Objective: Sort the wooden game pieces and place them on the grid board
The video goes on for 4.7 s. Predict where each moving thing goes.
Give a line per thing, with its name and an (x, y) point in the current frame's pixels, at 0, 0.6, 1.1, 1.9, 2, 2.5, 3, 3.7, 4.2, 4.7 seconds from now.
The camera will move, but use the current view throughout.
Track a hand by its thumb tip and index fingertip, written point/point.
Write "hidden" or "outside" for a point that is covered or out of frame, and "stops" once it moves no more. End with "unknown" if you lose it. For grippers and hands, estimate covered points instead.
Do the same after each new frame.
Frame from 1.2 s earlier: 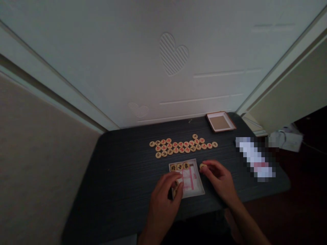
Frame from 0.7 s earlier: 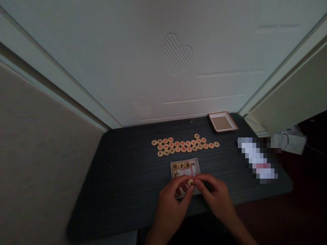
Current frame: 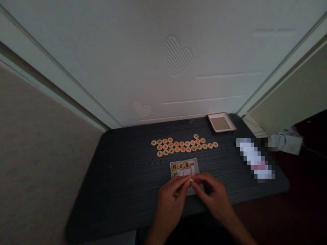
round wooden piece with black character: (191, 180) (201, 172) (194, 178) (192, 168) (192, 167) (194, 165) stops
left hand: (189, 183)/(194, 179) (173, 182)/(177, 174) (192, 187)/(195, 177) (192, 173)/(194, 170) (192, 171)/(194, 168) (194, 169)/(196, 167) (193, 167)/(193, 166) (194, 166)/(193, 165) (191, 168)/(191, 166) (171, 170)/(170, 164)
right hand: (194, 185)/(191, 181) (203, 173)/(203, 169) (198, 178)/(197, 177) (207, 171)/(205, 167) (205, 173)/(203, 166) (202, 176)/(199, 167) (202, 176)/(198, 168) (202, 175)/(199, 169) (203, 175)/(199, 169) (199, 165)/(197, 158)

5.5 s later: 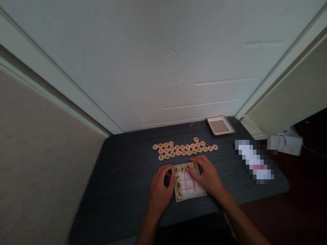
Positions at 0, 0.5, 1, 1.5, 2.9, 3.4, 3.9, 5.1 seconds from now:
left hand: (172, 174)/(173, 168) (172, 175)/(173, 169) (172, 174)/(173, 169) (171, 174)/(173, 169) (161, 165)/(161, 157) (161, 165)/(162, 158) (162, 164)/(160, 158) (162, 166)/(161, 163)
right hand: (191, 169)/(190, 161) (196, 164)/(192, 161) (206, 169)/(202, 167) (204, 170)/(203, 172) stops

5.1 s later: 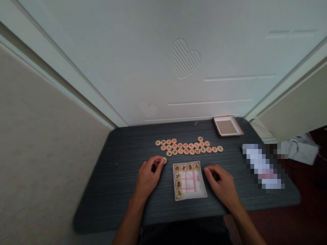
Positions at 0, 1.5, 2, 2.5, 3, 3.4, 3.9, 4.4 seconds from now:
round wooden piece with black character: (164, 160) (181, 181) (189, 184) (189, 183) (187, 185) (188, 185) (187, 186) (187, 189)
left hand: (163, 162)/(163, 159) (180, 183)/(182, 182) (191, 187)/(192, 186) (190, 184)/(191, 185) (175, 184)/(177, 181) stops
right hand: (206, 171)/(205, 173) (207, 171)/(205, 173) (208, 171)/(205, 173) (208, 170)/(206, 173) (208, 175)/(205, 176) (191, 195)/(186, 188) (190, 203)/(185, 188) (190, 203)/(185, 192)

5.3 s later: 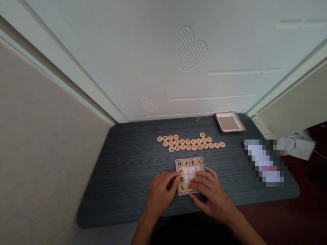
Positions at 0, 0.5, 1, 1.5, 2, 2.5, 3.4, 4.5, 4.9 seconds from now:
round wooden piece with black character: (159, 139) (159, 139) (160, 139) (157, 139) (155, 143) (165, 158) (186, 168) (194, 174) (195, 173)
left hand: (178, 180)/(180, 178) (174, 175)/(175, 169) (161, 142)/(162, 135) (160, 141)/(160, 136) (158, 144)/(160, 141) (168, 159)/(167, 156) (190, 172)/(188, 168) (198, 176)/(195, 171) (192, 186)/(195, 174)
right hand: (194, 195)/(189, 188) (202, 184)/(197, 177) (216, 167)/(212, 165) (215, 166)/(211, 165) (214, 166)/(210, 164) (214, 167)/(211, 165) (214, 167)/(210, 165) (204, 179)/(200, 174) (201, 177)/(195, 174)

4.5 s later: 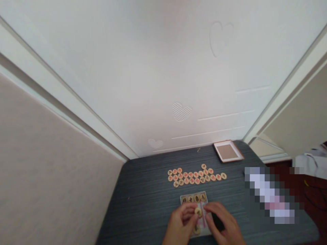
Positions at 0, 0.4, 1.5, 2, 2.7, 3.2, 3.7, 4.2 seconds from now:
round wooden piece with black character: (198, 212) (200, 211) (203, 226) stops
left hand: (202, 215)/(200, 209) (199, 226)/(200, 212) (194, 240)/(196, 224) (193, 238)/(196, 223) (193, 236)/(195, 224) (194, 239)/(196, 225) (189, 228)/(190, 216) (168, 180)/(172, 175)
right hand: (208, 218)/(204, 212) (205, 216)/(200, 212) (207, 225)/(203, 227) (206, 225)/(201, 228) (207, 226)/(201, 226) (211, 228)/(200, 222) (216, 220)/(208, 212) (222, 209)/(216, 204)

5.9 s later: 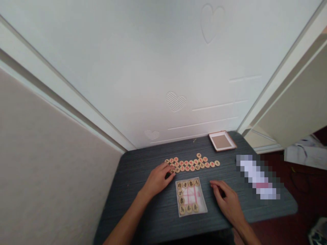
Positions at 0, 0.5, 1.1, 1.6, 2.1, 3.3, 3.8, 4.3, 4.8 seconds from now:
round wooden piece with black character: (177, 170) (177, 171) (177, 172) (177, 173) (182, 172) (199, 202) (201, 205) stops
left hand: (174, 174)/(176, 170) (176, 175)/(179, 174) (176, 177)/(179, 172) (177, 177)/(178, 172) (183, 176)/(183, 169) (199, 205)/(201, 202) (201, 207)/(203, 204) (200, 222)/(202, 205) (199, 217)/(202, 204)

